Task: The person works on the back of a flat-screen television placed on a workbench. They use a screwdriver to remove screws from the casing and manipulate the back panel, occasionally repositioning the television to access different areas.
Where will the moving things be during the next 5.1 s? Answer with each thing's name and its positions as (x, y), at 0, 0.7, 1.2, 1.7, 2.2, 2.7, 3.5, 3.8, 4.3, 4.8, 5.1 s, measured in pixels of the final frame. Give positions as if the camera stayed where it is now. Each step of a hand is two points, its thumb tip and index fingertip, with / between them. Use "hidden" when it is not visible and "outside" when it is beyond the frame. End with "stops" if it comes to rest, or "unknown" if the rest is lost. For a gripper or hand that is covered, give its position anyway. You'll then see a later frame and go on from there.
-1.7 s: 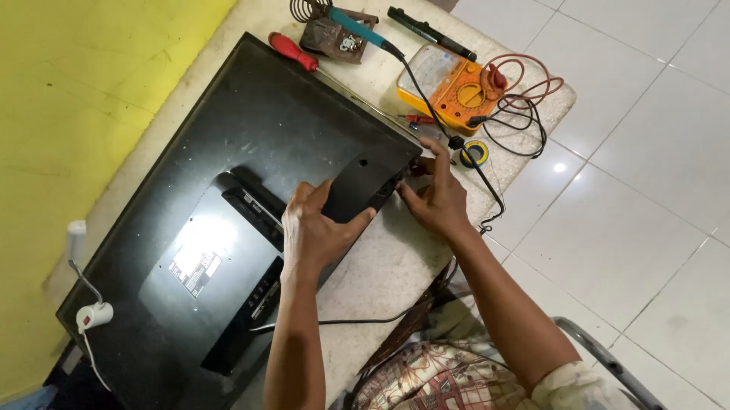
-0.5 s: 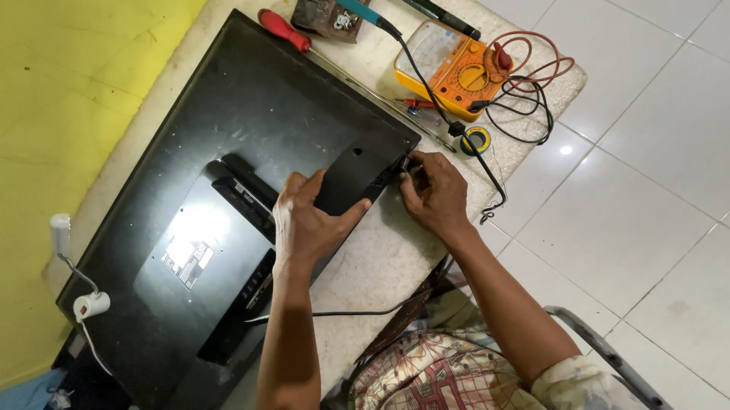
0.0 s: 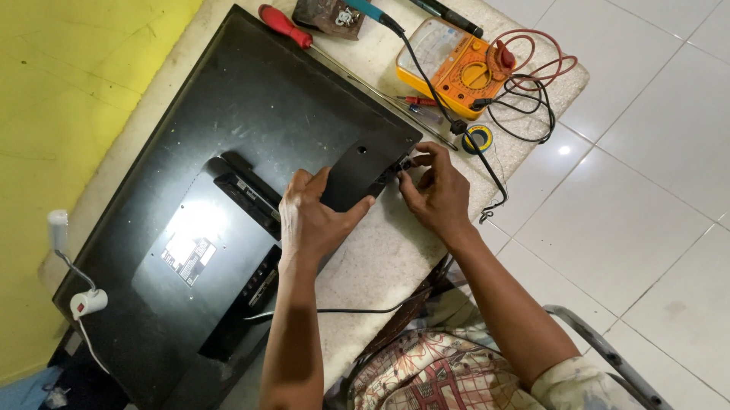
black plastic TV back cover: (213, 269) (215, 270) (216, 272) (217, 273) (222, 274) (216, 277) (205, 285) (208, 282) (215, 279) stops
left hand: (368, 193)/(337, 192) (366, 193)/(335, 197) (369, 201)/(336, 182) (372, 202)/(335, 176) (371, 201)/(339, 197) (369, 201)/(337, 204) (364, 203)/(325, 176) (366, 203)/(326, 177) (370, 202)/(332, 181) (367, 200)/(336, 185) (369, 202)/(334, 192)
right hand: (404, 175)/(420, 146) (401, 177)/(418, 155) (405, 178)/(418, 149) (410, 178)/(419, 160) (397, 170)/(408, 165) (396, 180)/(405, 158) (406, 171)/(412, 156) (401, 176)/(413, 164) (409, 178)/(421, 155) stops

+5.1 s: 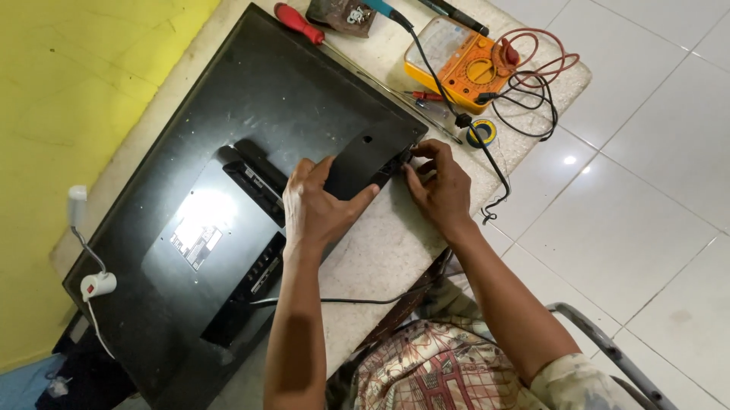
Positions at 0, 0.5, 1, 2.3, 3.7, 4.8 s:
black plastic TV back cover: (224, 254) (217, 257) (225, 249) (223, 237) (229, 236) (222, 243)
small black wired TV component: (411, 157) (407, 154) (394, 176) (398, 182) (407, 159) (409, 159)
left hand: (373, 186)/(340, 176) (370, 183)/(337, 179) (373, 182)/(337, 175) (373, 179)/(336, 155) stops
right hand: (406, 166)/(422, 146) (432, 155)/(430, 145) (395, 199)/(396, 189) (403, 190)/(408, 177) (407, 169)/(435, 142) (411, 166)/(432, 143)

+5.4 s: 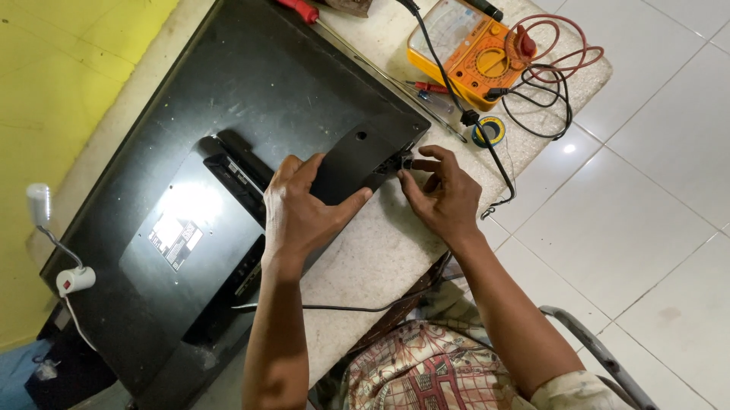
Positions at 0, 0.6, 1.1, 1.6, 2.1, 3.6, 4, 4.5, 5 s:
black plastic TV back cover: (201, 253) (201, 255) (202, 254) (201, 255) (202, 258) (228, 244) (216, 256) (223, 257) (242, 234)
left hand: (372, 190)/(326, 158) (369, 190)/(323, 155) (369, 189)/(329, 159) (369, 189)/(326, 157) (370, 192)/(326, 159) (240, 305)/(210, 283) (220, 400)/(155, 382) (211, 397)/(169, 383) (215, 397)/(180, 373)
right hand: (403, 172)/(423, 151) (398, 169)/(408, 151) (402, 164)/(409, 154) (399, 168)/(410, 152) (403, 169)/(412, 150) (414, 176)/(399, 132) unknown

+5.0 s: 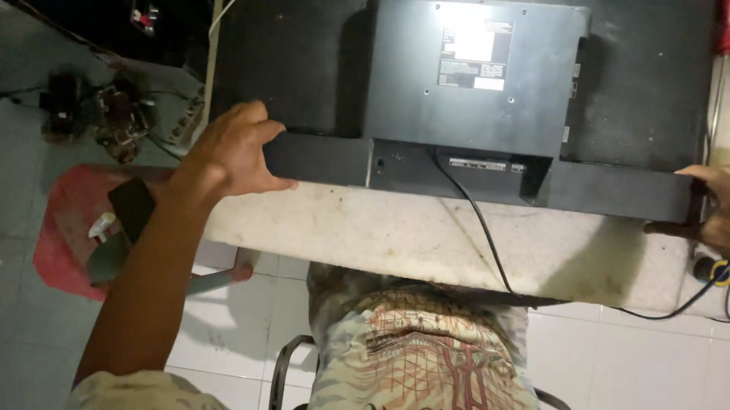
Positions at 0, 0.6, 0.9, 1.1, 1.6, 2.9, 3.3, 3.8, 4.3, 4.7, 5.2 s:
black plastic TV back cover: (470, 100) (460, 97) (456, 95) (449, 92) (454, 92) (469, 82) (469, 89) (468, 96) (465, 91) (468, 85) (481, 56)
left hand: (290, 184)/(279, 130) (289, 181)/(281, 111) (285, 177)/(277, 111) (272, 183)/(271, 123) (288, 184)/(268, 100) (399, 92)/(348, 45) (393, 96)/(351, 62) (389, 77)/(353, 70) (381, 71)/(354, 73) (387, 57)/(353, 56) outside/(372, 24)
right hand: (653, 231)/(674, 175) (709, 233)/(686, 165) (696, 233)/(708, 174) (683, 223)/(704, 183) (698, 256)/(709, 192) (546, 94)/(584, 69) (546, 96)/(582, 75) (552, 102)/(584, 92) (557, 76)/(577, 71) (565, 65)/(578, 68) (523, 22)/outside

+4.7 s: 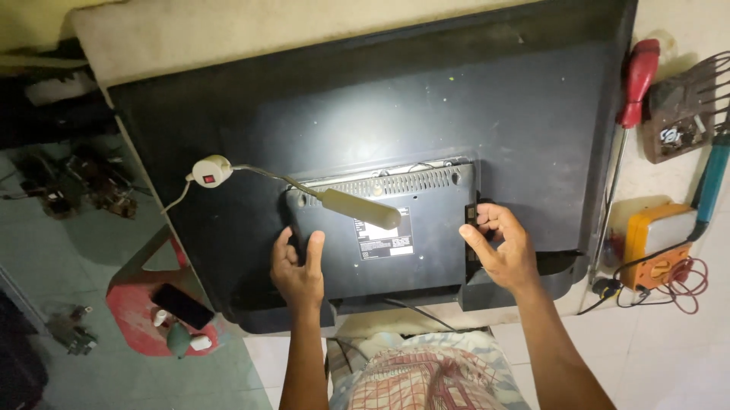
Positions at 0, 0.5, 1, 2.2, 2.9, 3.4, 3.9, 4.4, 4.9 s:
left hand: (320, 237)/(293, 233) (306, 225)/(299, 228) (303, 220)/(298, 226) (470, 317)/(457, 288) (349, 315)/(310, 285) (347, 317)/(314, 301) (346, 315)/(313, 286) (430, 304)/(413, 275) (429, 278)/(418, 252)
right hand: (461, 228)/(477, 214) (415, 230)/(415, 174) (406, 218)/(420, 170) (562, 307)/(574, 264) (564, 296)/(556, 255) (569, 298)/(562, 262) (569, 296)/(559, 257) (564, 294)/(564, 256) (517, 322)/(522, 274)

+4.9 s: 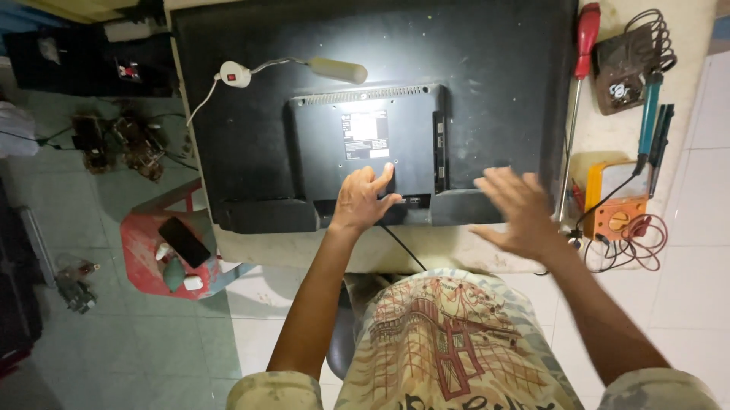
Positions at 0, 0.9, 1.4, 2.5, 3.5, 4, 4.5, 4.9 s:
long red-handled screwdriver: (574, 114) (574, 114) (588, 101) (608, 157) (662, 161) outside (561, 109) (607, 51)
left hand: (400, 197)/(392, 168) (369, 171)/(354, 148) (370, 171)/(355, 147) (390, 156)/(397, 147) (401, 130)/(403, 140) (432, 153)/(425, 112) (428, 179)/(419, 135) (435, 177)/(424, 129)
right hand: (469, 229)/(475, 181) (572, 145)/(577, 136) (583, 134)/(582, 133) (545, 152)/(561, 157) (577, 152)/(596, 158) (600, 134)/(617, 138) (528, 100)/(517, 103) (508, 79)/(513, 63)

